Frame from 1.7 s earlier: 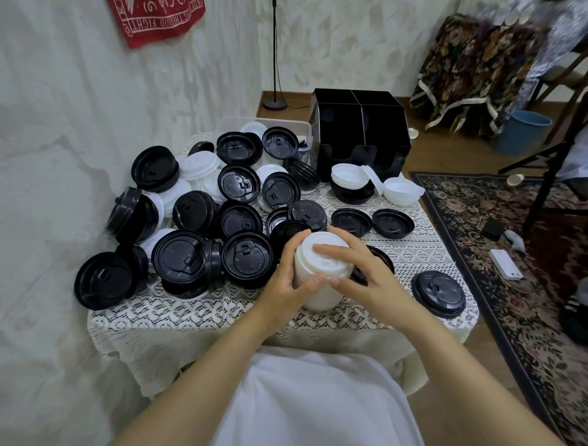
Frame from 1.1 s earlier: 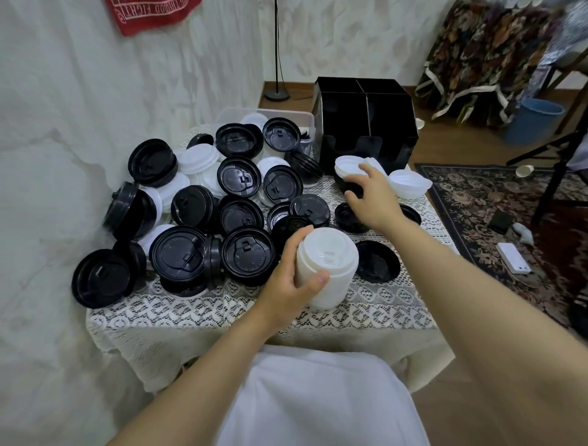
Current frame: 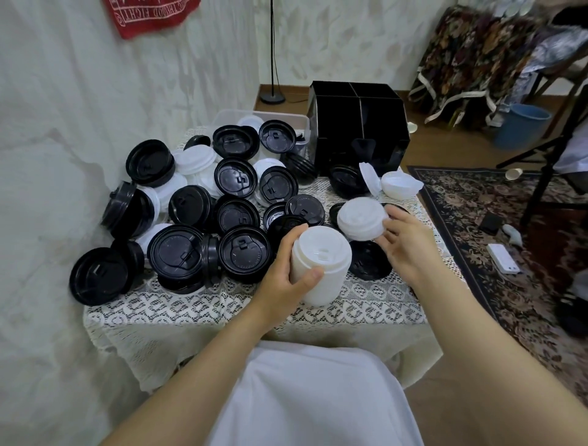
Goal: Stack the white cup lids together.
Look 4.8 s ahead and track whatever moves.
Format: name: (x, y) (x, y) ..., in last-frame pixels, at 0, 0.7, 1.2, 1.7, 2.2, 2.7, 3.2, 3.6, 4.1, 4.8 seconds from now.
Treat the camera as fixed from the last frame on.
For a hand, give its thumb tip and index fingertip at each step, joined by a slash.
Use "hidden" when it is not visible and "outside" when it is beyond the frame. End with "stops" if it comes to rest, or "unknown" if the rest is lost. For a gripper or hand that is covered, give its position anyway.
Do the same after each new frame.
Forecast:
white cup lid: (362, 218) (363, 233) (348, 223) (323, 250) (336, 249) hidden hidden hidden hidden hidden
white cup lid: (362, 225) (364, 240) (376, 238) (376, 238) (376, 238) (376, 238) (371, 242) (382, 232) (340, 274) (350, 281)
left hand: (324, 268)/(311, 228) (323, 270)/(311, 231) (327, 271)/(310, 227) (324, 282)/(306, 234) (341, 248)/(341, 226) (335, 246)/(336, 235) (342, 257)/(341, 234) (341, 275)/(314, 219) (338, 286)/(318, 229) (345, 241)/(342, 216)
right hand: (382, 222)/(382, 208) (352, 253)/(366, 213) (342, 246)/(341, 201) (320, 276)/(312, 231) (322, 278)/(332, 211) (369, 241)/(370, 207) (356, 266)/(356, 216) (356, 246)/(362, 209) (308, 275)/(311, 233) (307, 276)/(326, 221)

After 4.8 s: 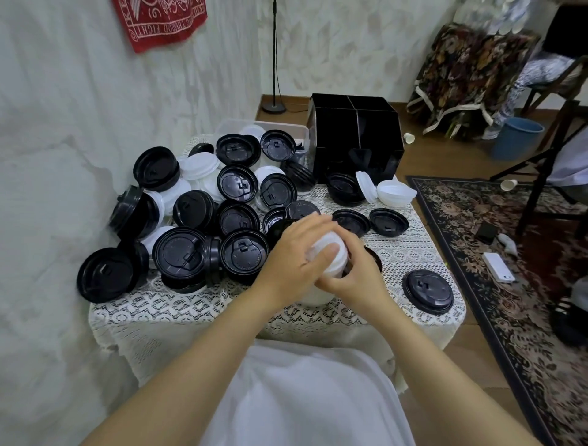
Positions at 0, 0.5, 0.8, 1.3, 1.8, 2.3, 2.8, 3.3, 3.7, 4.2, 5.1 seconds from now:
white cup lid: (366, 187) (366, 187) (366, 187) (366, 187) (354, 188) (349, 191) (352, 185) (360, 209) (360, 245) (366, 233) (317, 245)
left hand: (339, 244)/(338, 220) (332, 243)/(339, 237) (333, 243)/(340, 237) (339, 259)/(330, 234) (336, 260)/(327, 237) (335, 260)/(326, 237) (334, 262)/(327, 237) (336, 262)/(328, 237) (336, 262)/(328, 238) (337, 265)/(328, 237) (332, 281)/(314, 230)
right hand: (304, 276)/(323, 225) (318, 287)/(328, 235) (318, 287)/(329, 238) (372, 196)/(375, 179) (353, 201)/(354, 189) (339, 207)/(353, 180) (339, 203)/(355, 170) (343, 216)/(362, 193) (348, 264)/(360, 220) (356, 252)/(368, 214) (305, 275)/(306, 229)

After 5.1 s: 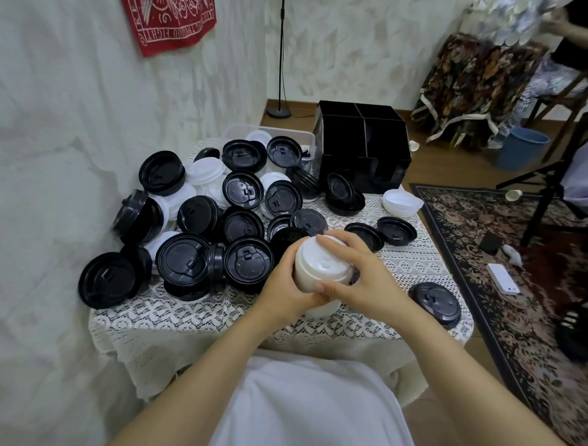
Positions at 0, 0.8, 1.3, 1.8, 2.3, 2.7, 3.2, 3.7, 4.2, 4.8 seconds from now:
white cup lid: (403, 201) (403, 201) (403, 201) (403, 201) (393, 193) (361, 237) (360, 240) (357, 239) (364, 221) (326, 254)
left hand: (338, 294)/(320, 240) (332, 254)/(334, 242) (330, 257)/(332, 243) (330, 260)/(333, 248) (329, 257)/(332, 246) (330, 259)/(332, 246) (332, 260)/(332, 245) (335, 262)/(333, 246) (343, 280)/(330, 237) (339, 288)/(322, 243)
right hand: (310, 286)/(312, 239) (341, 253)/(328, 234) (341, 256)/(325, 238) (396, 213)/(401, 196) (401, 203)/(401, 206) (375, 244)/(369, 240) (372, 249)/(373, 213) (353, 257)/(356, 219) (358, 232)/(361, 208) (315, 276)/(317, 240)

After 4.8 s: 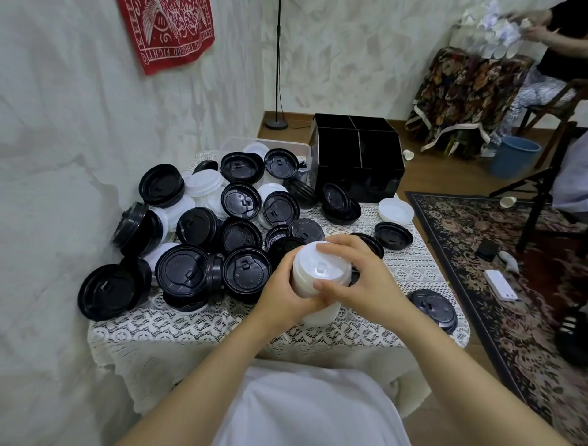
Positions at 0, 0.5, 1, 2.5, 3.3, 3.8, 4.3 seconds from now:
white cup lid: (322, 263) (323, 264) (335, 268) hidden hidden hidden hidden
white cup lid: (396, 211) (396, 211) (396, 211) (391, 206) (365, 258) (364, 262) (367, 240)
left hand: (336, 297)/(318, 252) (318, 275)/(311, 234) (323, 261)/(333, 250) (325, 262)/(332, 255) (325, 262)/(333, 257) (329, 265)/(337, 258) (339, 283)/(325, 241)
right hand: (313, 285)/(314, 250) (314, 287)/(323, 242) (327, 278)/(330, 238) (374, 215)/(380, 232) (379, 263)/(372, 254) (359, 285)/(360, 243) (357, 261)/(365, 219)

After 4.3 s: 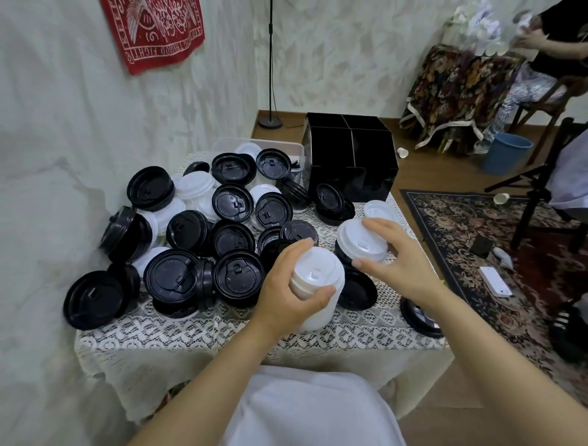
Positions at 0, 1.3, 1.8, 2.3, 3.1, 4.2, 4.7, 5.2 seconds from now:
white cup lid: (361, 241) (317, 267) (323, 270) hidden hidden hidden hidden hidden
white cup lid: (381, 212) (381, 212) (381, 212) (381, 212) (376, 208) (348, 248) (349, 250) (360, 234)
left hand: (332, 286)/(318, 243) (317, 284)/(307, 234) (313, 261)/(325, 247) (313, 263)/(324, 254) (311, 264)/(319, 255) (314, 263)/(323, 255) (313, 263)/(324, 256) (332, 282)/(325, 262)
right hand: (350, 263)/(358, 220) (306, 289)/(302, 257) (308, 294)/(324, 240) (327, 257)/(325, 231) (366, 218)/(367, 231) (329, 252)/(359, 230) (334, 259)/(359, 221) (345, 254)/(362, 213)

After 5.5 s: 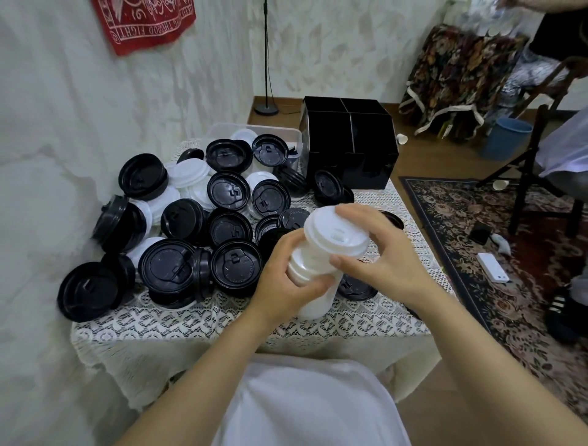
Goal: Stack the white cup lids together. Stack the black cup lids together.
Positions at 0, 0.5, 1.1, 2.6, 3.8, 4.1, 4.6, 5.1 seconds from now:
stack of white cup lids: (313, 278) (314, 278) (314, 278) (311, 276) (383, 188) (388, 175) (384, 178) (382, 181)
white cup lid: (336, 231) (315, 253) (316, 255) hidden hidden hidden hidden hidden
left hand: (335, 277)/(317, 234) (334, 288)/(311, 235) (305, 252)/(307, 230) (323, 320)/(291, 249) (379, 230)/(366, 190) (383, 211)/(367, 171) (375, 204)/(364, 177) (368, 200)/(365, 185)
right hand: (331, 256)/(334, 207) (308, 282)/(304, 236) (307, 278)/(303, 241) (297, 297)/(305, 243) (373, 191)/(390, 149) (381, 175)/(393, 140) (378, 179)/(389, 149) (375, 185)/(386, 155)

